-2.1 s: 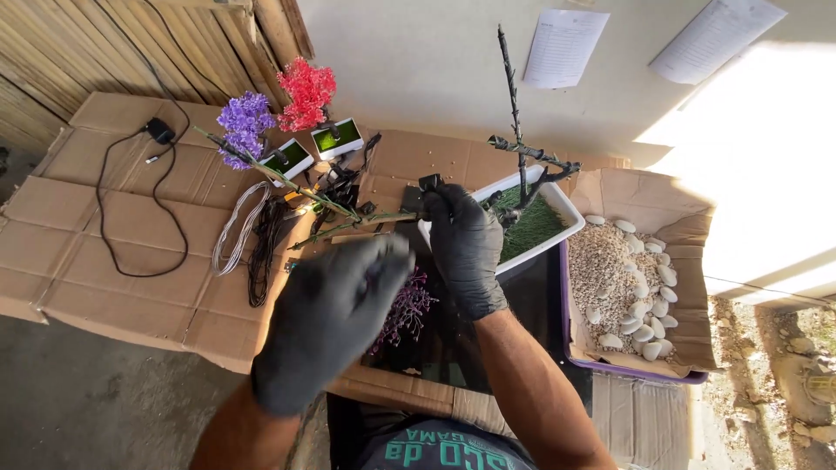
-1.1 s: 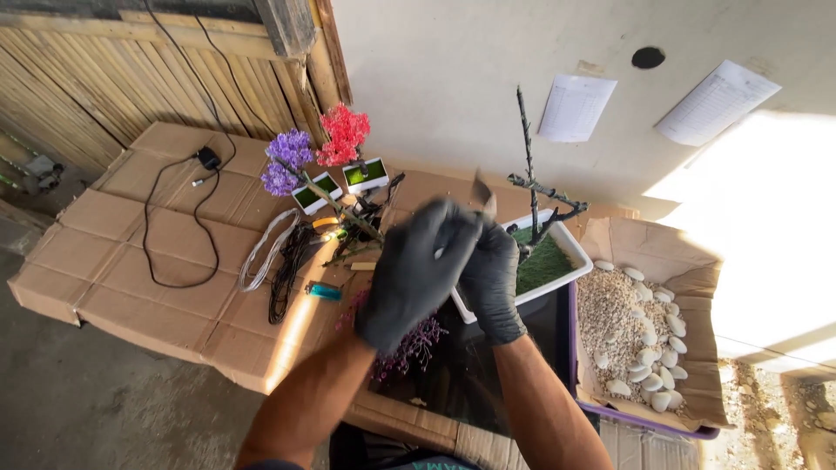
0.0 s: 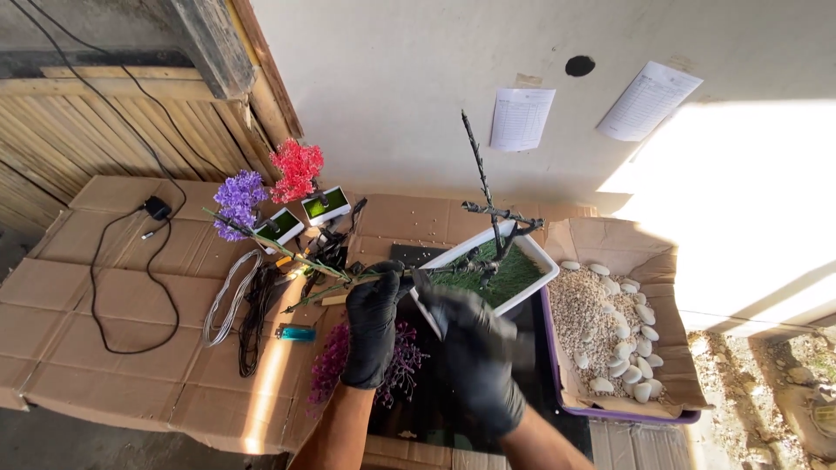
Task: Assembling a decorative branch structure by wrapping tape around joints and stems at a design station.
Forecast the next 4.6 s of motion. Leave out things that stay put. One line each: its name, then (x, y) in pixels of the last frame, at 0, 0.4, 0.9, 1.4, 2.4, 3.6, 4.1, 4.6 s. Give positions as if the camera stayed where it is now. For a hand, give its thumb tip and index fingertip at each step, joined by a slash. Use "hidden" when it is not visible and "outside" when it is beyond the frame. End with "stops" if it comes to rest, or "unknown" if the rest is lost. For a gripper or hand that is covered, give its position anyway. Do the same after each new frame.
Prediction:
black tape strip: (422, 283) (405, 292) (408, 312) (402, 280) (391, 262) (400, 265) (399, 325) (413, 294)
left hand: (394, 275)/(393, 270) (403, 275)/(401, 263) (409, 290)/(403, 278) (399, 271)/(392, 270) (383, 241)/(370, 232) (392, 280)/(381, 263) (404, 288)/(413, 284) (412, 299)/(409, 284)
right hand: (445, 303)/(430, 296) (390, 382)/(387, 366) (421, 357)/(401, 345) (488, 373)/(475, 338) (394, 257)/(403, 255) (406, 263)/(412, 257) (387, 387)/(384, 378) (435, 349)/(428, 352)

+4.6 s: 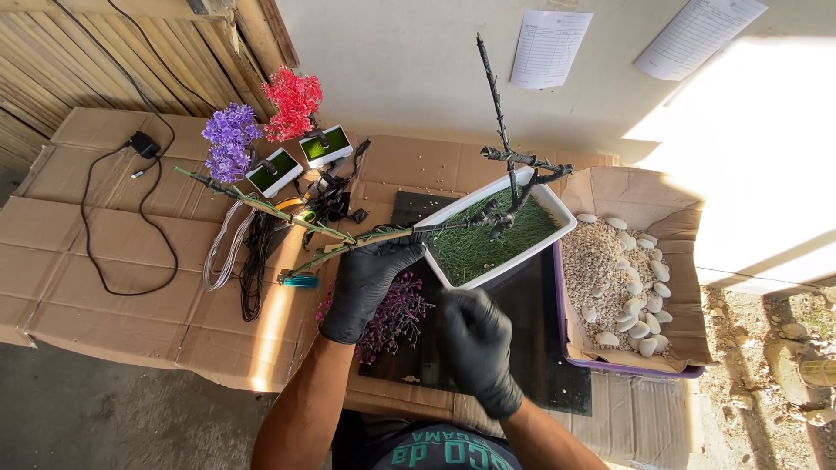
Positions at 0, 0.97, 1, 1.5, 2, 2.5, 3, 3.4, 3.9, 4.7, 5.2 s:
black tape strip: (425, 243) (440, 315) (440, 315) (411, 241) (409, 216) (409, 205) (406, 201) (423, 223) (424, 201) (433, 173) (419, 260)
left hand: (424, 248)/(420, 232) (399, 242)/(382, 220) (400, 241)/(383, 219) (400, 231)/(390, 219) (404, 236)/(397, 224) (413, 225)/(413, 223) (410, 219)/(415, 215) (412, 217)/(413, 211) (373, 218)/(379, 207) (411, 228)/(384, 209) (385, 235)/(381, 223)
right hand: (447, 301)/(440, 304) (415, 254)/(417, 251) (415, 255)/(417, 252) (399, 232)/(406, 228) (396, 196)/(400, 189) (399, 190)/(404, 182) (393, 181)/(399, 176) (440, 243)/(454, 229) (437, 240)/(427, 223) (398, 207)/(406, 206) (408, 257)/(403, 256)

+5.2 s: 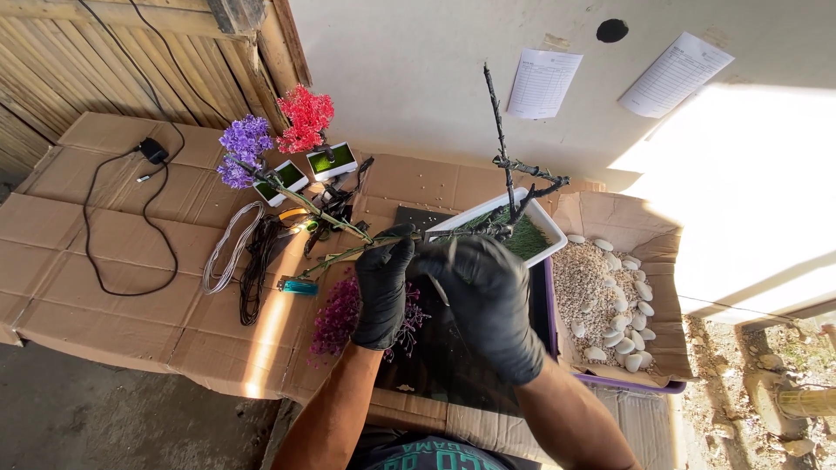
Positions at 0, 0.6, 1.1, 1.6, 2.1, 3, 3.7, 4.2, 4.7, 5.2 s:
black tape strip: (431, 257) (412, 286) (413, 258) (409, 279) (413, 220) (420, 204) (414, 213) (428, 241) (413, 274) (422, 261)
left hand: (391, 243)/(387, 231) (406, 232)/(389, 218) (442, 240)/(418, 223) (423, 246)/(405, 219) (419, 234)/(402, 217) (419, 182)/(414, 178) (414, 236)/(397, 218) (405, 234)/(393, 221) (424, 253)/(421, 244) (416, 253)/(410, 239)
right hand: (420, 255)/(416, 253) (403, 282)/(400, 277) (414, 279)/(401, 270) (418, 314)/(403, 306) (433, 224)/(424, 203) (409, 212)/(433, 155) (412, 208)/(436, 154) (440, 259)/(483, 211) (404, 314)/(419, 278) (430, 293)/(436, 272)

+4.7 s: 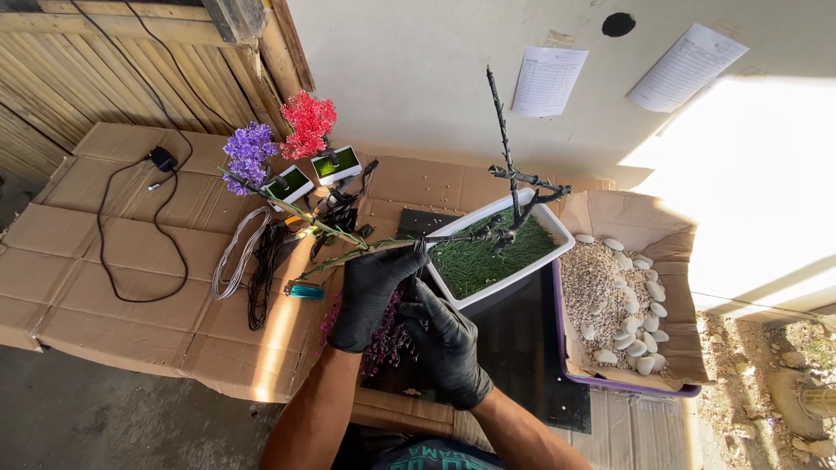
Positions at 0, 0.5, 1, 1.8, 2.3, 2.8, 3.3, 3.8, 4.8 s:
black tape strip: (413, 281) (422, 268) (413, 239) (401, 205) (407, 194) (414, 183) (421, 235) (422, 243) (397, 208)
left hand: (425, 259)/(422, 249) (417, 259)/(411, 245) (426, 225)/(395, 210) (389, 166)/(391, 177) (401, 239)/(397, 232) (401, 243)/(388, 233) (398, 241)/(387, 228) (398, 234)/(391, 231) (404, 242)/(394, 227)
right hand: (405, 321)/(419, 285) (430, 301)/(435, 279) (426, 239)/(418, 206) (397, 208)/(401, 178) (401, 216)/(402, 187) (407, 205)/(411, 169) (415, 232)/(430, 196) (432, 243)/(459, 208) (382, 174)/(382, 149)

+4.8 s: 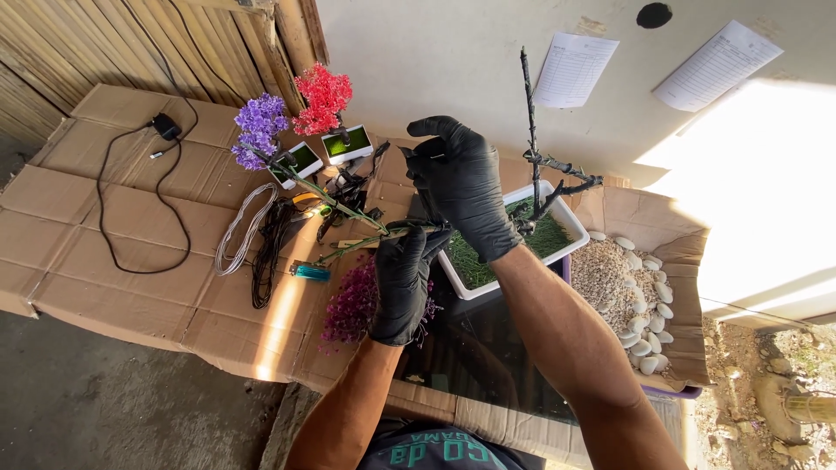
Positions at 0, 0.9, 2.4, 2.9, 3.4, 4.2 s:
black tape strip: (422, 193) (453, 229) (437, 262) (440, 255) (420, 220) (396, 187)
left hand: (423, 228)/(412, 212) (419, 232)/(408, 219) (446, 234)/(437, 228) (435, 235)/(432, 223) (425, 185)/(411, 171) (364, 169)/(369, 149)
right hand: (410, 157)/(411, 130) (474, 241)/(501, 219) (436, 285)/(431, 274) (447, 285)/(443, 275) (445, 230)/(450, 184) (410, 205)/(410, 199)

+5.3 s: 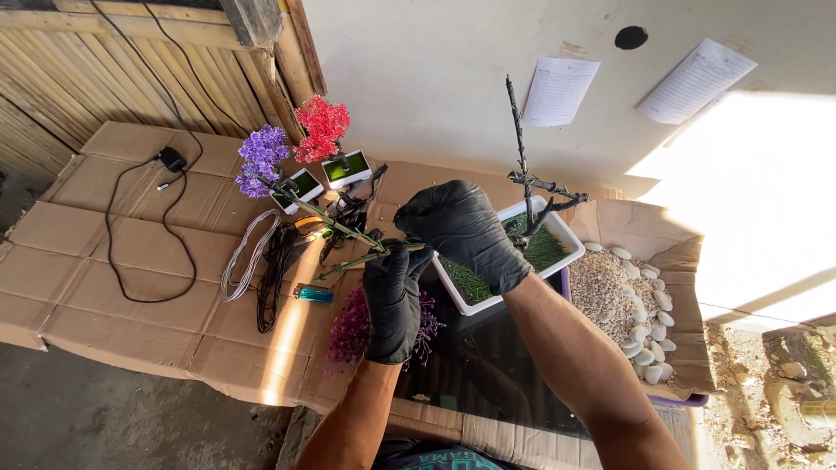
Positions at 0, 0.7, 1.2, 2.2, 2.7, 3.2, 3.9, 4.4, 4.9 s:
black tape strip: (409, 236) (425, 251) (418, 266) (429, 249) (426, 248) (425, 246) (427, 250) (422, 249) (438, 264)
left hand: (403, 246)/(400, 230) (405, 247)/(384, 229) (402, 261)/(399, 235) (434, 256)/(406, 233) (427, 240)/(416, 237) (418, 247)/(404, 238) (425, 249)/(414, 231) (433, 258)/(414, 246) (443, 269)/(427, 266)
right hand: (400, 222)/(401, 214) (429, 226)/(432, 225) (426, 290)/(426, 286) (461, 273)/(460, 264) (463, 305)/(463, 298) (420, 253)/(420, 250) (418, 262)/(423, 261) (494, 297)/(522, 301) (486, 296)/(528, 267)

